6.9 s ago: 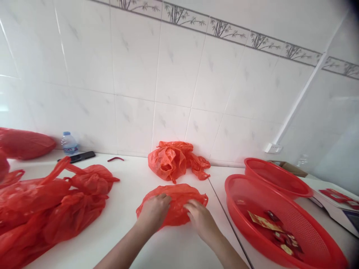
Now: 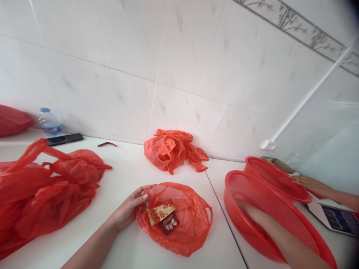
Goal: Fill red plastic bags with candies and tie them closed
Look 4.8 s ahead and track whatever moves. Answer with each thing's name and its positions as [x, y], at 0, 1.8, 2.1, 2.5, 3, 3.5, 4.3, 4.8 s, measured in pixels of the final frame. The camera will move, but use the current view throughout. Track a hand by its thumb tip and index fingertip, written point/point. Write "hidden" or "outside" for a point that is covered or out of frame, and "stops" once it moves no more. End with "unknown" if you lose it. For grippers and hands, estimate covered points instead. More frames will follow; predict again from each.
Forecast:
small dark red wrapped candies: hidden hidden hidden hidden [193, 206] [183, 227] stops

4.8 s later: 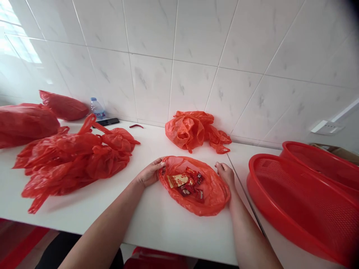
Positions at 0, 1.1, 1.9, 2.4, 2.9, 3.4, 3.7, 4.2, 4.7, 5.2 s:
red plastic bag: [195, 185] [193, 187] [195, 171] [186, 161] [182, 171] [176, 181] [176, 184] [178, 182] [179, 182] [182, 175]
left hand: [165, 165]/[169, 160] [165, 166]/[167, 160] [168, 133]/[165, 127] [166, 125]/[168, 109] [173, 153]/[160, 138] [172, 158]/[173, 159] [173, 167]/[179, 163] [173, 163]/[177, 165] [173, 163]/[174, 167] [169, 159]/[171, 162]
right hand: [217, 165]/[217, 172] [226, 166]/[222, 170] [249, 158]/[248, 162] [238, 136]/[233, 138] [209, 144]/[200, 151] [181, 156]/[177, 157] [177, 157]/[174, 162] [185, 154]/[177, 163] [180, 166]/[178, 160] [192, 156]/[190, 155]

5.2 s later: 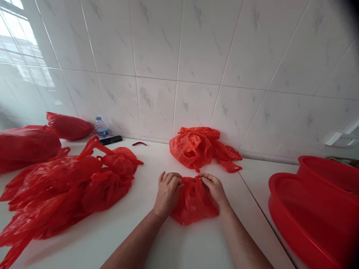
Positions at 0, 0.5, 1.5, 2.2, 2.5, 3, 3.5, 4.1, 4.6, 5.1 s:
red plastic bag: [192, 201] [189, 187] [124, 161] [128, 159] stops
red plastic bag: [227, 156] [227, 156] [227, 156] [227, 156] [231, 163] [219, 204] [205, 212] [198, 198] [186, 196] [189, 198]
small crumpled red plastic bag: hidden hidden hidden hidden hidden [199, 170] [213, 166] [224, 167] [234, 166] [234, 166]
left hand: [178, 183]/[180, 186] [168, 175]/[164, 167] [123, 153]/[112, 144] [178, 188]/[181, 182] [178, 184]/[180, 181] [191, 191]/[192, 185] [183, 201]/[188, 202] [178, 185]/[178, 182] [168, 175]/[169, 175] [167, 174]/[162, 167]
right hand: [204, 178]/[200, 176] [210, 178]/[208, 175] [200, 179]/[197, 178] [223, 173]/[230, 162] [223, 177]/[221, 176] [187, 207]/[186, 212] [208, 183]/[212, 177] [215, 177]/[218, 168] [208, 196]/[204, 181] [222, 183]/[220, 182]

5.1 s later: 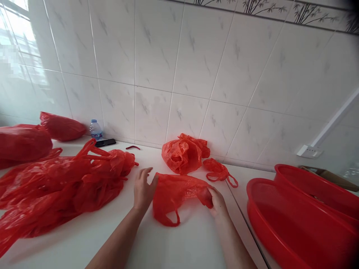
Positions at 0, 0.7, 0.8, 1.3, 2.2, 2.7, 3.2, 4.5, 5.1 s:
red plastic bag: [175, 194] [185, 187] [186, 188] [189, 191] [194, 198] [186, 199] [183, 206] [188, 208] [185, 205]
left hand: [158, 177]/[154, 170] [160, 189]/[162, 187] [161, 185]/[162, 184] [159, 180]/[160, 179] [169, 184]/[176, 184] [153, 174]/[150, 168] [170, 200]/[174, 192] [181, 208]/[184, 204] [171, 202]/[173, 185]
right hand: [207, 185]/[205, 185] [209, 189]/[208, 187] [211, 186]/[209, 185] [216, 187]/[214, 184] [186, 191]/[183, 186] unknown

